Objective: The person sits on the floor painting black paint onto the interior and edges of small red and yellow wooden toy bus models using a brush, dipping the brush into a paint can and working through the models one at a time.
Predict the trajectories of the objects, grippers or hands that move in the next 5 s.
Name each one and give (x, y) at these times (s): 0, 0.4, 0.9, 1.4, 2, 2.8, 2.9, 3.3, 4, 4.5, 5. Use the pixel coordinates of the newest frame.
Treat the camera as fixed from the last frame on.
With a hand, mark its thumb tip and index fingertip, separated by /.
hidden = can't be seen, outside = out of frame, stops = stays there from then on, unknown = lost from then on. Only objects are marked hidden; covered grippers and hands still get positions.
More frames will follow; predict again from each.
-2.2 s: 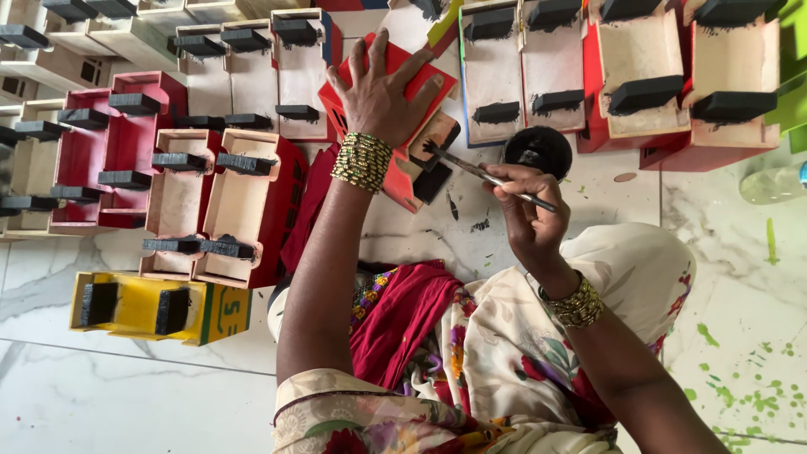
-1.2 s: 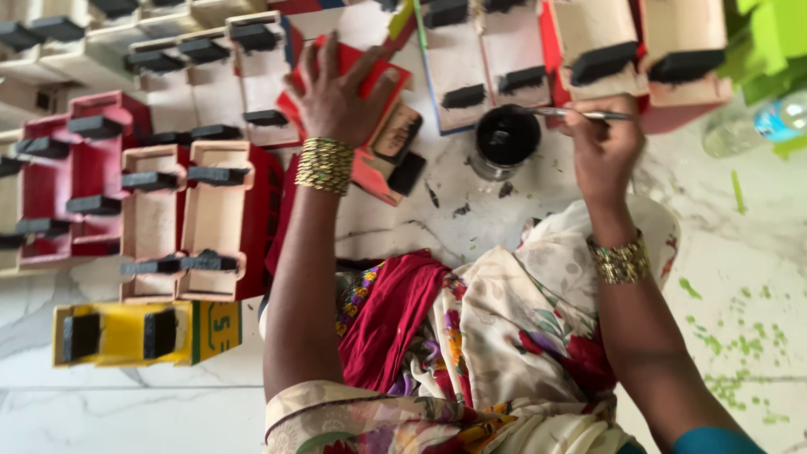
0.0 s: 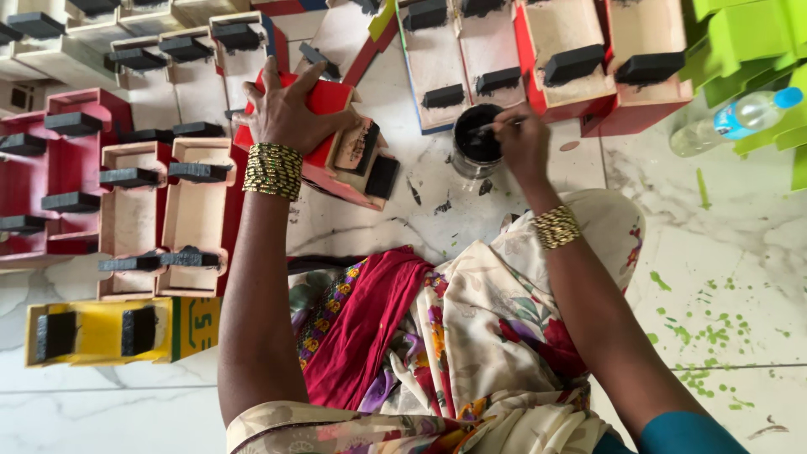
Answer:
thin paintbrush: (499, 126) (534, 121) (536, 104) (553, 128) (445, 114) (416, 139) (414, 150) (403, 142) (401, 132) (401, 161) (413, 144)
left hand: (357, 126)/(319, 66) (357, 111)/(307, 67) (381, 98)/(335, 54) (378, 99)/(334, 55) (356, 79)/(332, 51) (364, 83)/(341, 53) stops
right hand: (499, 121)/(503, 121) (551, 116)/(559, 112) (566, 107)/(569, 104) (573, 125)/(584, 122) (462, 113)/(474, 106) (424, 142)/(432, 138) (416, 154)/(423, 150) (407, 145)/(413, 146) (404, 134)/(412, 134) (403, 164)/(408, 164) (416, 149)/(424, 147)

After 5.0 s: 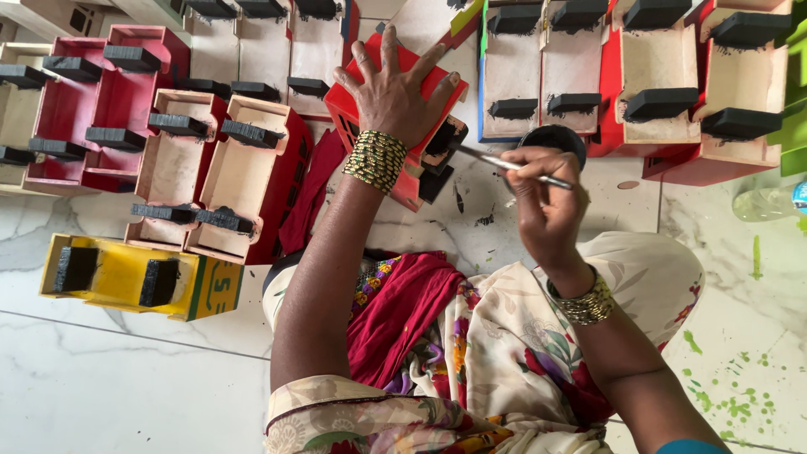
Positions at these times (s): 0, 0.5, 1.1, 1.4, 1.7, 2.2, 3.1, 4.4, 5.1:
thin paintbrush: (509, 165) (515, 138) (511, 160) (510, 167) (504, 180) (511, 167) (498, 162) (475, 172) (505, 174)
right hand: (512, 171)/(522, 171) (519, 140)/(530, 141) (518, 162)/(528, 163) (513, 171)/(524, 172) (506, 185)/(517, 185) (514, 176)/(526, 176) (500, 167)/(511, 167) (479, 175)/(488, 174) (508, 176)/(520, 175)

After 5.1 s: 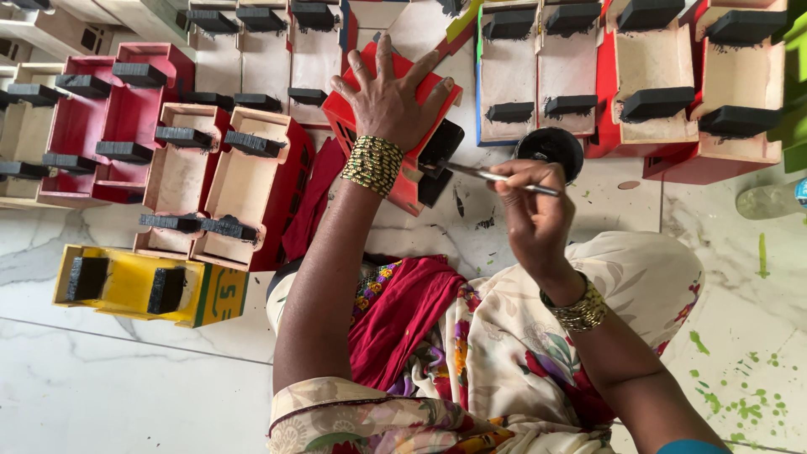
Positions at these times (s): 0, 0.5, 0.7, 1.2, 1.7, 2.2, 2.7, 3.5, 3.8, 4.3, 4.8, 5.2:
thin paintbrush: (498, 178) (500, 178) (506, 178) (474, 175) (481, 181) (500, 179) (497, 184) (506, 163) (516, 154) (510, 157) (488, 138) (494, 133)
right hand: (502, 181)/(513, 179) (503, 185)/(514, 183) (509, 180)/(520, 181) (475, 179)/(484, 179) (483, 184)/(490, 187) (500, 182)/(508, 183) (504, 185)/(513, 186) (510, 168)/(519, 169) (524, 159)/(534, 160) (513, 161)/(524, 161) (492, 140)/(502, 142) (496, 138)/(506, 137)

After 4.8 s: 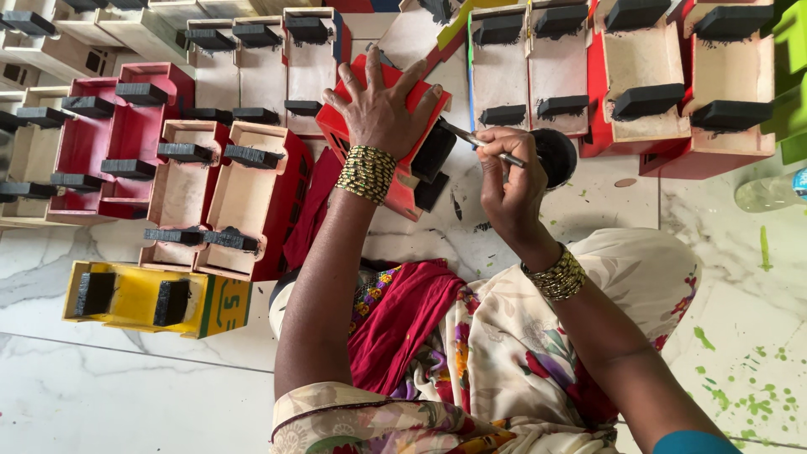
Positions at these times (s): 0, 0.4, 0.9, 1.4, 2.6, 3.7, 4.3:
thin paintbrush: (480, 144) (486, 139) (476, 151) (469, 158) (472, 205) (489, 162) (470, 164)
right hand: (485, 146)/(494, 147) (488, 143)/(498, 143) (478, 153)/(488, 153) (470, 162)/(473, 166) (481, 214)/(486, 221) (488, 165)/(500, 170) (469, 169)/(477, 173)

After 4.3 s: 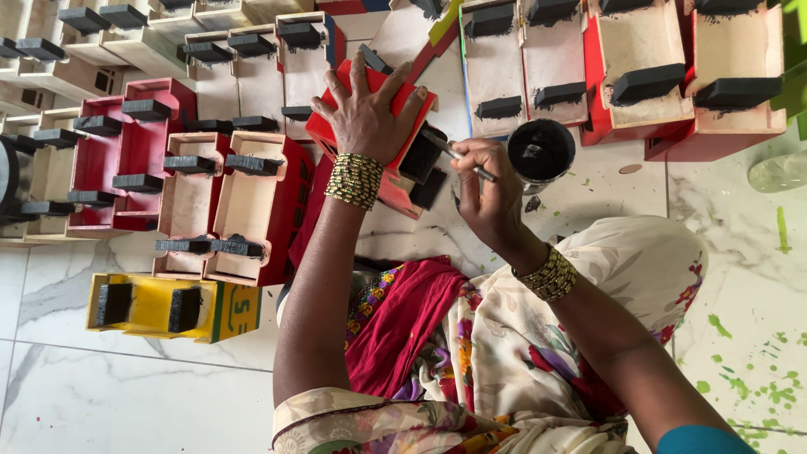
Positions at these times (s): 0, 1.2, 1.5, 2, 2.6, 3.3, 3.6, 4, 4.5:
red wooden toy bus: (377, 136) (379, 137) (376, 136) (376, 141) (372, 142) (362, 124) (361, 118) (360, 123) (359, 124)
thin paintbrush: (458, 156) (485, 182) (490, 185) (484, 158) (475, 161) (449, 177) (482, 159) (479, 160) (491, 144)
left hand: (424, 98)/(404, 68) (418, 100)/(402, 70) (416, 104)/(400, 74) (412, 117)/(400, 84) (410, 121)/(397, 87) (409, 114)/(384, 60) (408, 122)/(389, 67) (407, 138)/(394, 88) (399, 115)/(375, 65)
right hand: (458, 161)/(465, 164) (484, 189)/(495, 189) (494, 187)/(504, 189) (483, 160)/(495, 161) (475, 164)/(484, 167) (459, 182)/(466, 185) (482, 164)/(495, 164) (480, 166)/(492, 166) (503, 152)/(516, 148)

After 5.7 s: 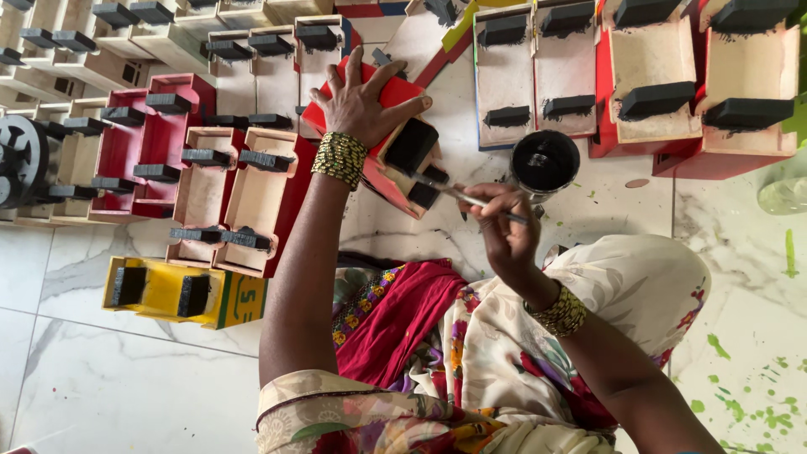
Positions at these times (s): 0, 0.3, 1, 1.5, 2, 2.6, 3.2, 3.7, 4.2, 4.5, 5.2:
red wooden toy bus: (377, 136) (377, 141) (395, 152) (401, 181) (414, 169) (403, 173) (399, 175) stops
thin paintbrush: (472, 201) (538, 155) (614, 140) (609, 141) (502, 171) (393, 233) (351, 221) (330, 218) (320, 222) (373, 225) (433, 140)
left hand: (428, 113)/(399, 67) (430, 134)/(402, 71) (372, 123)/(335, 106) (334, 207)/(334, 204) (329, 204)/(345, 195) (310, 207)/(343, 193) stops
right hand: (480, 204)/(490, 206) (561, 163)/(575, 163) (638, 149)/(657, 152) (631, 150)/(652, 154) (516, 173)/(533, 171) (398, 232)/(401, 231) (357, 224)/(357, 226) (336, 221)/(332, 225) (332, 227)/(324, 226) (380, 224)/(376, 227) (437, 141)/(437, 139)

